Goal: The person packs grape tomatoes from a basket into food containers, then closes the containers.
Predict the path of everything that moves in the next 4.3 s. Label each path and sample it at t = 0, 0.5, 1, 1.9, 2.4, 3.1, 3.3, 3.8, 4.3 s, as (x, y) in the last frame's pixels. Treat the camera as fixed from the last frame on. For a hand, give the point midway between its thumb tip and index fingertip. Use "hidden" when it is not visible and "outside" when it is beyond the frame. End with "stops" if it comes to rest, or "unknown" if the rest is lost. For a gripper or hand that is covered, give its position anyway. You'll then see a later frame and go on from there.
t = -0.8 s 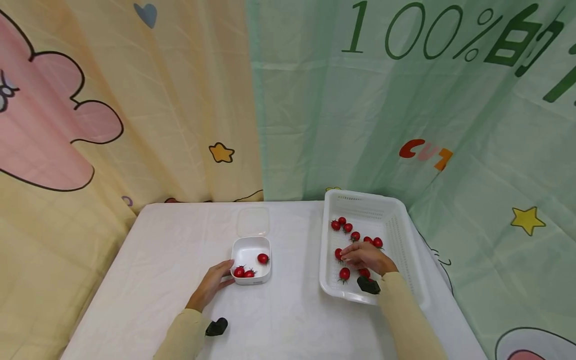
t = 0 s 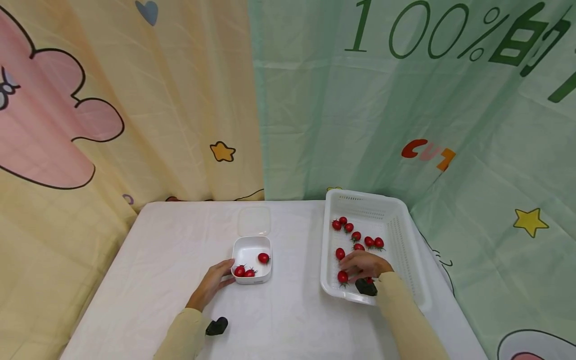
red grape tomato: (343, 277) (337, 278) (333, 277) (334, 264) (333, 259) (333, 250) (333, 247) (329, 242) (318, 238)
right hand: (339, 268) (334, 273) (331, 277) (331, 265) (330, 259) (331, 251) (331, 247) (328, 241) (316, 238)

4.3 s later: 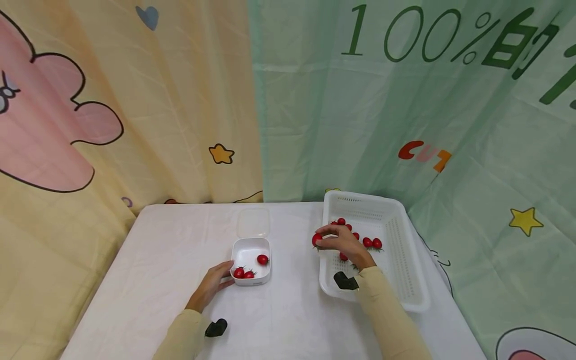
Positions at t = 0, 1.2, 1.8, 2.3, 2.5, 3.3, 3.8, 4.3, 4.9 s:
red grape tomato: (317, 239) (269, 252) (264, 261) (261, 270) stops
right hand: (315, 239) (265, 254) (261, 258) (273, 248) (283, 243) (320, 231) (334, 232) (343, 241) (342, 250)

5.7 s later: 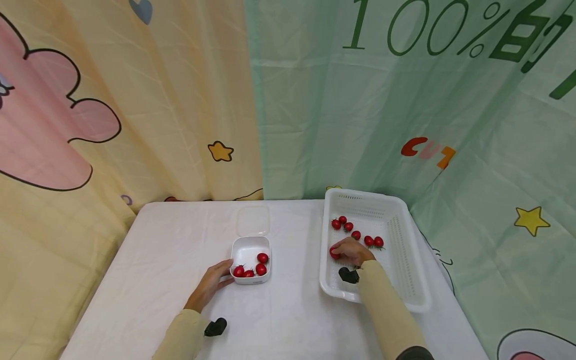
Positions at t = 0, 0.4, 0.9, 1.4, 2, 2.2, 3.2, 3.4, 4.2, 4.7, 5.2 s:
red grape tomato: (335, 253) (334, 251) (334, 246) (334, 242) (333, 238) (333, 235) (299, 227) (290, 228) (262, 244) (247, 259) (247, 259)
right hand: (329, 253) (329, 250) (328, 245) (329, 242) (330, 235) (330, 232) (297, 228) (288, 230) (259, 245) (264, 242) (282, 232)

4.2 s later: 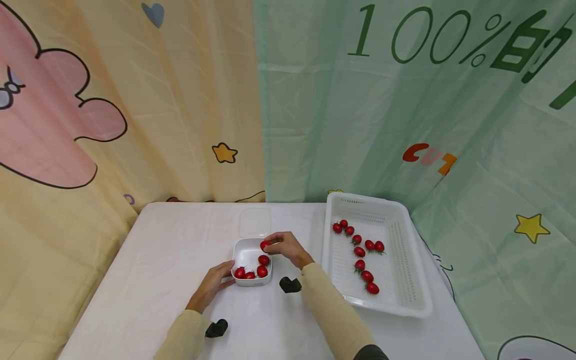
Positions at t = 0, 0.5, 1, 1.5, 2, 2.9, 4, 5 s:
red grape tomato: (265, 245) (249, 262) stops
right hand: (261, 246) (266, 243) (284, 234) (307, 234) (325, 237) (359, 260) (366, 282) (355, 292)

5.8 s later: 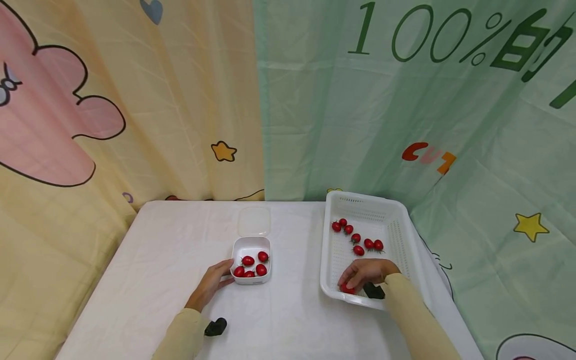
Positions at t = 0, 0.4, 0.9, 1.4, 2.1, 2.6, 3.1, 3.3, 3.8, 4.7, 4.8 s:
red grape tomato: (347, 288) (339, 278) (336, 264) (331, 255) (309, 248) (291, 245) (273, 244) (267, 246) (255, 258) stops
right hand: (341, 288) (334, 278) (331, 263) (326, 254) (304, 246) (286, 242) (267, 243) (262, 245) (260, 247) (290, 235) (296, 234)

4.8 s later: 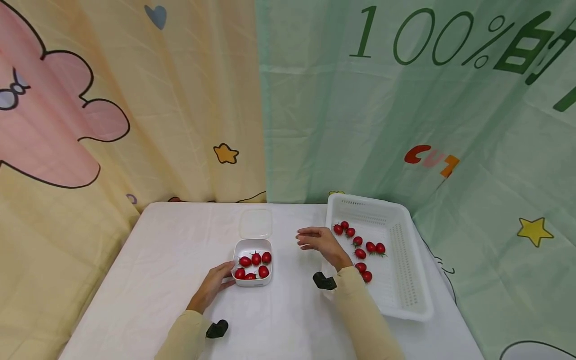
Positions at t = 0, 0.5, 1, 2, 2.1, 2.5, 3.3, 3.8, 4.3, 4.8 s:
red grape tomato: (367, 277) (367, 277) (367, 277) (367, 277) (367, 277) (367, 277) (350, 285) (339, 286) (334, 287) (332, 280)
right hand: (297, 237) (314, 237) (335, 243) (370, 261) (368, 263) (363, 266) (347, 277) (338, 279) (331, 284) (330, 280)

